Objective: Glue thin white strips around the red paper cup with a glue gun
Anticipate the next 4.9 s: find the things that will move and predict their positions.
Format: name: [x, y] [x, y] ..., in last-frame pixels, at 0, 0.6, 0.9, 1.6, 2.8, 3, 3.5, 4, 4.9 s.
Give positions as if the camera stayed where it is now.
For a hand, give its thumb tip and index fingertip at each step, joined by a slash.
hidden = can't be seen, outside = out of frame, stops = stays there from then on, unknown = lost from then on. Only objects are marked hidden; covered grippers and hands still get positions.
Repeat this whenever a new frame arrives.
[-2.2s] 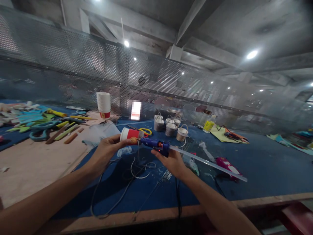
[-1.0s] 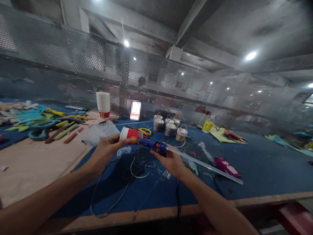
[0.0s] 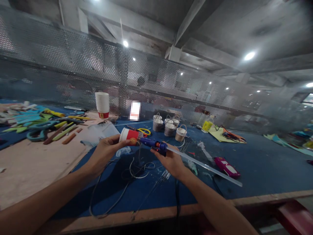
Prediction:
red and white paper cup: [131, 136] [131, 137] [132, 137] [132, 137] [131, 136] [131, 136] [131, 136] [135, 142] [137, 144]
blue hot glue gun: [156, 145] [157, 143] [157, 142] [167, 136] [166, 149] [167, 151] [167, 151] hidden hidden
right hand: [151, 150]/[156, 151] [153, 149]/[156, 148] [153, 149]/[155, 147] [162, 137]/[164, 144] [167, 146]/[176, 152] [161, 140]/[162, 144] [139, 149]/[141, 152] [145, 140]/[145, 143] [147, 139]/[149, 142]

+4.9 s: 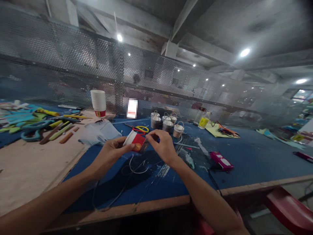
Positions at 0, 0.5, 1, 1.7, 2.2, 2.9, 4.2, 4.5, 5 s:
red and white paper cup: [136, 141] [137, 142] [137, 142] [136, 144] [137, 145] hidden [134, 140] [127, 134] [127, 134]
right hand: [146, 136]/[147, 139] [147, 136]/[148, 140] [148, 137]/[149, 141] [147, 138]/[148, 141] [146, 140]/[147, 143] [150, 131]/[148, 138] [149, 139]/[147, 138] [144, 146]/[141, 144] [169, 142]/[173, 146]

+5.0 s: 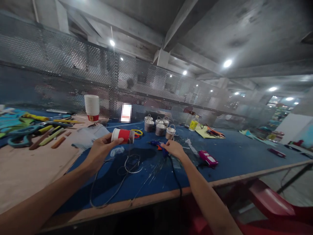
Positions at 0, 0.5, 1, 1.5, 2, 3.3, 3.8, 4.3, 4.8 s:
blue hot glue gun: [159, 144] [162, 138] [155, 129] [156, 137] [152, 141] hidden [151, 143] [151, 142] [157, 135]
right hand: [162, 143]/[166, 147] [163, 139]/[167, 145] [153, 137]/[152, 140] [149, 145]/[150, 147] [147, 147]/[148, 145] unknown

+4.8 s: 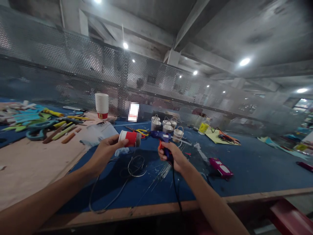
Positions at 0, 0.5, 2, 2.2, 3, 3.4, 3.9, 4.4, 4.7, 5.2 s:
red and white paper cup: [130, 139] [130, 140] [132, 140] [133, 141] [135, 147] [136, 147] [136, 149] [136, 149] [136, 150] [136, 152]
blue hot glue gun: [163, 138] [168, 143] [172, 152] stops
right hand: [161, 143]/[162, 149] [164, 145]/[170, 151] [142, 143]/[142, 149] [137, 151]/[140, 152] [144, 143]/[146, 146] [145, 143]/[147, 145] [145, 144]/[147, 146] [145, 145]/[147, 147] stops

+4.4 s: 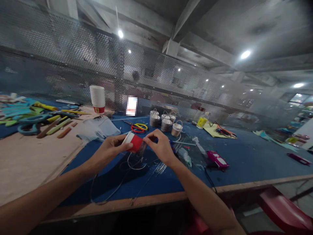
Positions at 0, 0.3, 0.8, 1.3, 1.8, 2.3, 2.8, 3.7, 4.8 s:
red and white paper cup: [135, 143] [135, 144] [135, 146] [135, 141] [133, 137] [131, 138] [128, 136] [126, 135] [126, 136]
blue hot glue gun: [173, 146] [173, 146] [173, 146] [173, 146] [173, 146] [173, 146] [173, 146] [165, 142] [162, 127]
left hand: [135, 144]/[138, 141] [135, 145]/[138, 143] [135, 148]/[139, 145] [135, 144]/[137, 142] [132, 141]/[134, 136] [131, 136]/[133, 136] [129, 136]/[131, 135] [126, 135]/[127, 133] [124, 135]/[126, 134]
right hand: [144, 139]/[146, 141] [144, 139]/[146, 141] [143, 140]/[146, 142] [148, 132]/[145, 137] [140, 143]/[143, 134] [138, 146]/[141, 131] [141, 143]/[141, 141] [165, 143]/[171, 148] [152, 134]/[154, 142]

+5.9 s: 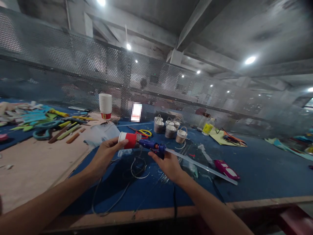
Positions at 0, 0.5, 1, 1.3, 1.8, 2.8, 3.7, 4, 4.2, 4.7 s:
blue hot glue gun: [155, 147] [155, 147] [154, 147] [154, 148] [154, 150] [160, 140] [170, 146] stops
right hand: [149, 153]/[152, 150] [150, 152]/[153, 152] [149, 153]/[154, 152] [149, 153]/[154, 153] [149, 155]/[153, 152] [156, 144]/[160, 151] [166, 149]/[171, 156] [167, 150]/[175, 156] stops

